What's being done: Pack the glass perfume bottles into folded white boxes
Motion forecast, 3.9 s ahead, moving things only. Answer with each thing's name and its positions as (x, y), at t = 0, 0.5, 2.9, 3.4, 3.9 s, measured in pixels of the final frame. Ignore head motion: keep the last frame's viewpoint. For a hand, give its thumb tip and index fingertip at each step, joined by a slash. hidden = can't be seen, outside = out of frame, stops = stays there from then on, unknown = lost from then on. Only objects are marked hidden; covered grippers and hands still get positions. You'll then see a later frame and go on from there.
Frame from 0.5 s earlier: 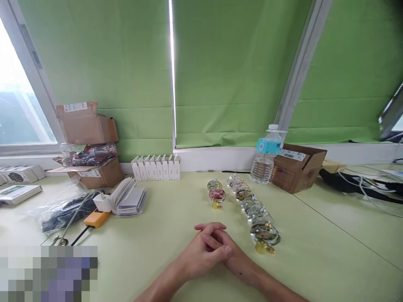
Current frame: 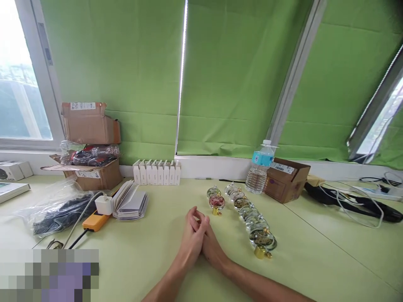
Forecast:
small white perfume box: (178, 173) (178, 173) (181, 172) (184, 175) (185, 181)
left hand: (205, 218)/(198, 210) (188, 205)/(180, 200) (186, 203)/(190, 209) unknown

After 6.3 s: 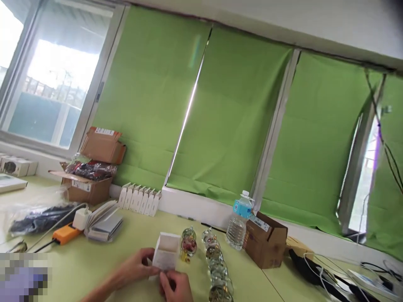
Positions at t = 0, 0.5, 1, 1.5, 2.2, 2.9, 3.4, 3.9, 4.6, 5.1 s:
small white perfume box: (166, 253) (167, 252) (173, 252) (172, 251) (170, 247) (167, 239) stops
white cardboard box insert: (108, 223) (108, 223) (108, 223) (108, 223) (108, 223) (108, 223) (108, 223) (113, 222) (116, 220) (127, 213)
left hand: (162, 274)/(165, 266) (161, 270)/(163, 265) (163, 273)/(163, 267) (163, 273)/(162, 265) (161, 265)/(158, 259) (144, 232)/(143, 229) (119, 223)/(116, 219) (111, 230)/(105, 224) (110, 220)/(110, 217) (123, 208)/(120, 204)

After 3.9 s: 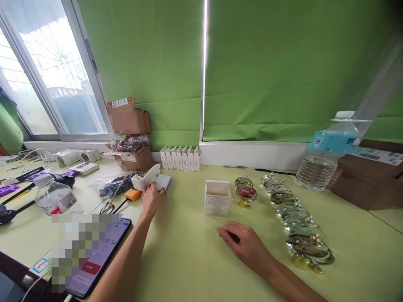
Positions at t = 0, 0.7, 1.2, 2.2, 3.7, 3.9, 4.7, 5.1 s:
white cardboard box insert: (162, 182) (164, 180) (169, 175) (236, 203) (230, 223) (229, 224) (230, 232) (235, 228)
left hand: (163, 188)/(156, 184) (158, 182)/(158, 179) (162, 172)/(159, 169) (217, 204)/(217, 195) (225, 227)/(225, 218) (229, 232)/(229, 222) (203, 194)/(200, 189) (210, 203)/(209, 186)
right hand: (220, 229)/(226, 244) (220, 229)/(227, 244) (220, 229)/(227, 244) (232, 220)/(236, 219) (235, 234)/(238, 226) (233, 234)/(235, 224) (241, 237)/(232, 221) (239, 239)/(234, 218)

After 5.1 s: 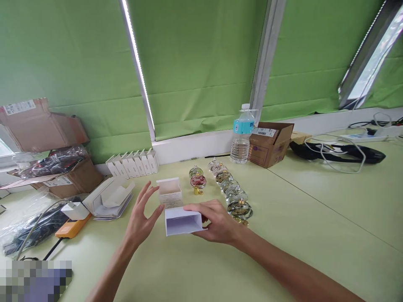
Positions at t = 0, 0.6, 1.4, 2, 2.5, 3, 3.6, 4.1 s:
small white perfume box: (170, 194) (169, 196) (180, 216) (180, 215) (180, 214) (181, 215) (184, 213) (181, 214)
white cardboard box insert: (184, 221) (188, 209) (190, 195) (194, 189) (194, 191) (190, 198) (186, 198) (180, 198)
left hand: (162, 205)/(160, 187) (164, 210)/(168, 200) (174, 215)/(172, 202) (173, 215)/(168, 204) (173, 215)/(169, 202) (175, 214)/(174, 199) (175, 215)/(174, 198) (173, 212)/(171, 196)
right hand: (187, 231)/(183, 212) (188, 223)/(188, 205) (191, 207)/(191, 204) (199, 199)/(197, 194) (199, 200)/(197, 195) (196, 208)/(191, 193) (195, 205)/(193, 182) (192, 207)/(186, 198)

